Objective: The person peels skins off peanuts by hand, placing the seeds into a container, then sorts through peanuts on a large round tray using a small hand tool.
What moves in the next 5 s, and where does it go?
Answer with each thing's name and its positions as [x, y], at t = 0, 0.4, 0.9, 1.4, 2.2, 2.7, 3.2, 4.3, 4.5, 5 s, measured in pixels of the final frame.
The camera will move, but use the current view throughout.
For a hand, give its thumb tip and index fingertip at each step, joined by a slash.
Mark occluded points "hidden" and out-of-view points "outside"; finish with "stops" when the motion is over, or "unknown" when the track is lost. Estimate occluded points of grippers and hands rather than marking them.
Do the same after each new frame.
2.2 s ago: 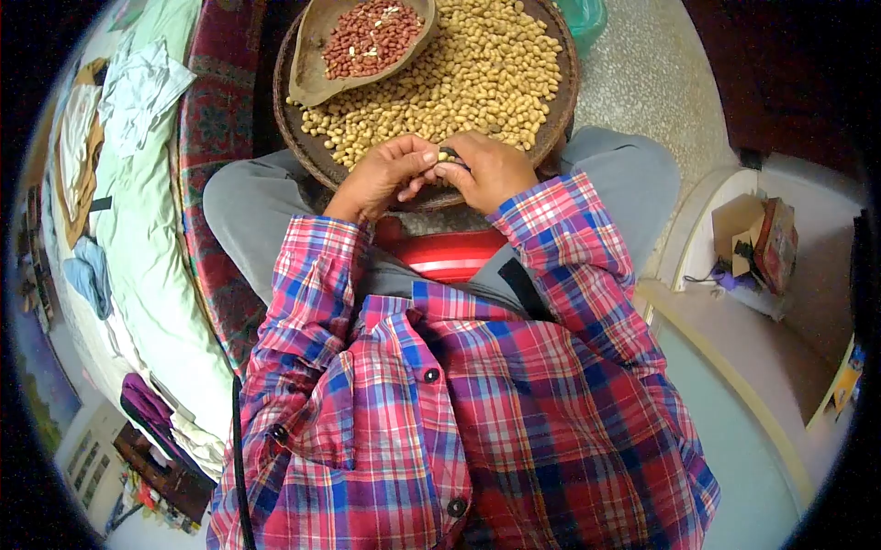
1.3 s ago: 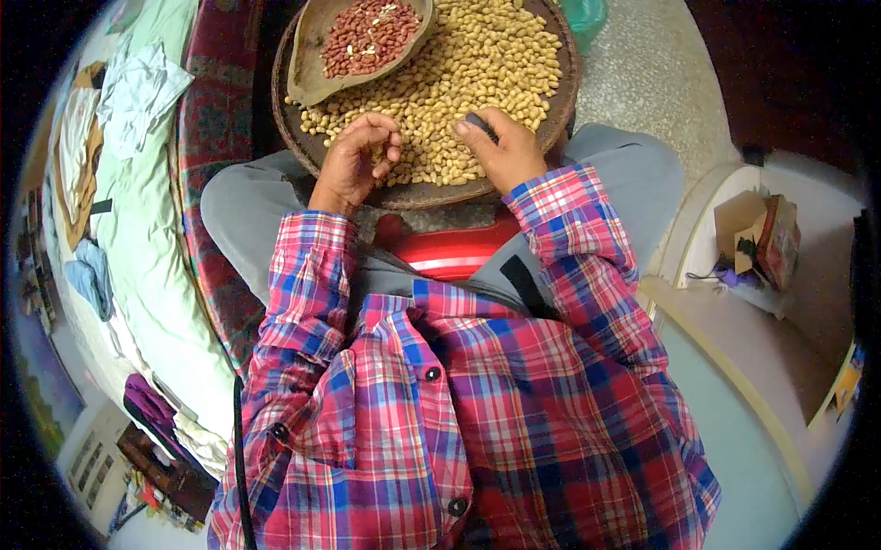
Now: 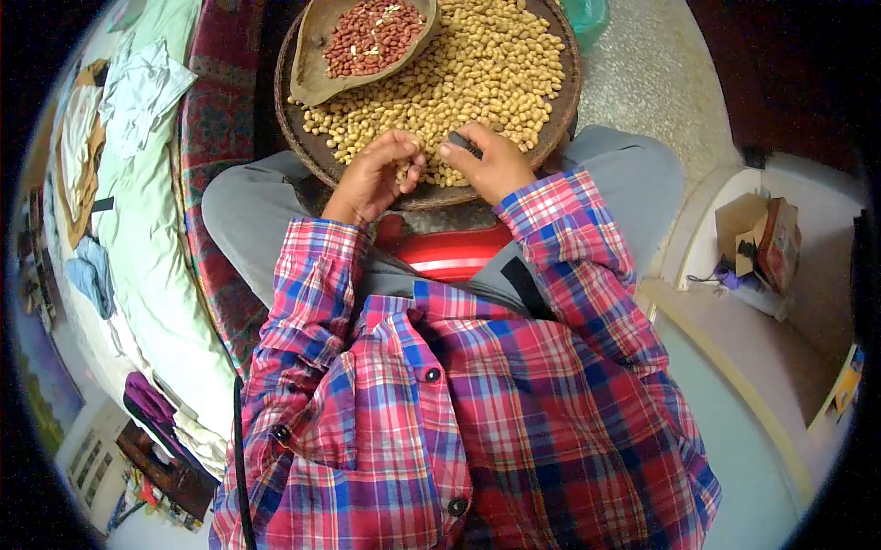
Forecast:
small dark peanut-cracking tool: [464, 143] [459, 146] [448, 153] [443, 160] [439, 162] [438, 162] hidden hidden hidden hidden
small handful of peanut pods: [405, 169] [409, 167] [424, 166] [426, 169] [431, 165] [432, 163] [396, 166] hidden hidden hidden
left hand: [409, 142]/[415, 142] [411, 140]/[418, 138] [426, 150]/[429, 151] [426, 152]/[428, 154] [431, 151]/[429, 154] [424, 147]/[431, 150] [396, 119]/[402, 148] [475, 171]/[469, 161] [473, 175]/[467, 168] [480, 174]/[472, 162]
right hand: [440, 151]/[455, 147] [433, 155]/[449, 150] [433, 166]/[448, 152] [431, 172]/[450, 165] [423, 175]/[440, 161] [424, 171]/[437, 158] [486, 104]/[478, 115] [498, 99]/[490, 116] stops

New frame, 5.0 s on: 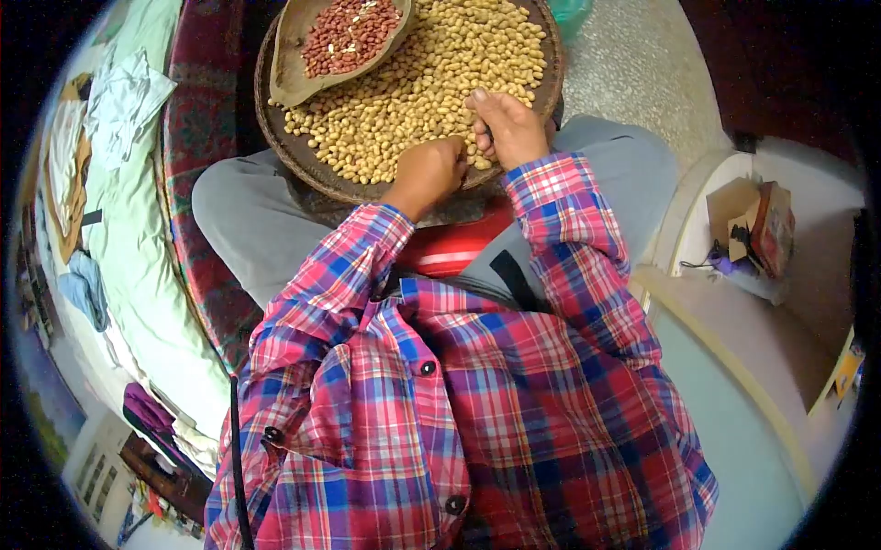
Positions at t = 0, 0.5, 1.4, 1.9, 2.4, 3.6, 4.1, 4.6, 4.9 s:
small dark peanut-cracking tool: hidden hidden hidden [454, 141] [445, 148] hidden hidden [473, 144] [465, 153]
small handful of peanut pods: hidden hidden [445, 141] [427, 137] [430, 147] hidden [471, 159] [446, 149] [446, 155]
left hand: [465, 166]/[456, 154] [469, 162]/[463, 147] [448, 146]/[447, 143] [426, 144]/[425, 133] [425, 140]/[425, 138] [466, 159]/[455, 152] [468, 161]/[459, 161] [437, 151]/[442, 147] [439, 159]/[438, 151]
right hand: [477, 92]/[466, 106] [474, 93]/[465, 107] [465, 107]/[460, 122] [436, 148]/[439, 141] [423, 160]/[437, 144] [503, 81]/[498, 101] [493, 89]/[489, 106] [453, 155]/[460, 148] [446, 168]/[457, 154]

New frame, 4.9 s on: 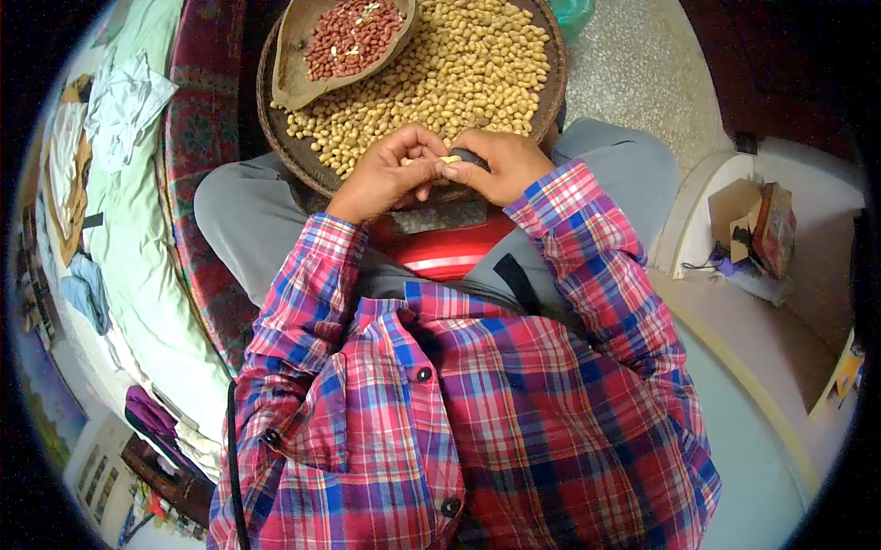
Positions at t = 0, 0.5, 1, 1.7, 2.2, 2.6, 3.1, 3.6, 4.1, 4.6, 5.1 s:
small dark peanut-cracking tool: [468, 157] [458, 155] [498, 110] [501, 105] [501, 102] [504, 101] [475, 135] [461, 153] [456, 154] [508, 91] [506, 91]
small handful of peanut pods: [449, 159] [439, 158] hidden hidden hidden [475, 147] [431, 157] [430, 170] [432, 168] [402, 155] hidden
left hand: [442, 163]/[441, 155] [426, 147]/[428, 151] [439, 168]/[436, 168] [418, 166]/[414, 158] [473, 153]/[477, 136] [477, 150]/[473, 139] [433, 135]/[443, 138] [436, 145]/[439, 152] [440, 144]/[440, 148] [407, 115]/[417, 134] [446, 148]/[447, 135]
right hand: [449, 172]/[460, 158] [439, 172]/[455, 157] [475, 110]/[484, 116] [476, 108]/[485, 115] [478, 104]/[485, 106] [479, 104]/[486, 109] [460, 145]/[468, 134] [444, 169]/[464, 154] [440, 163]/[457, 154] [489, 98]/[490, 105] [491, 93]/[488, 107]

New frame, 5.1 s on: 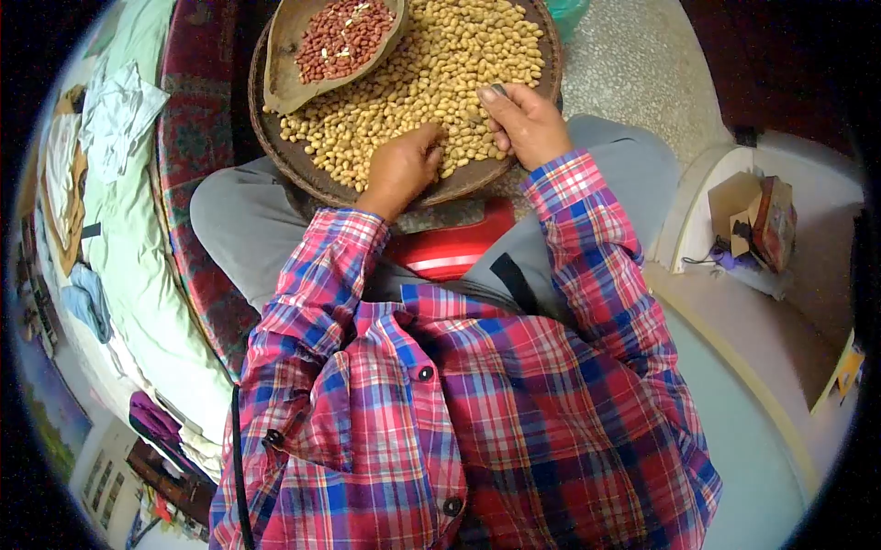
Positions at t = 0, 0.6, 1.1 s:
left hand: [440, 148]/[440, 135] [435, 149]/[430, 138] [458, 149]/[453, 146]

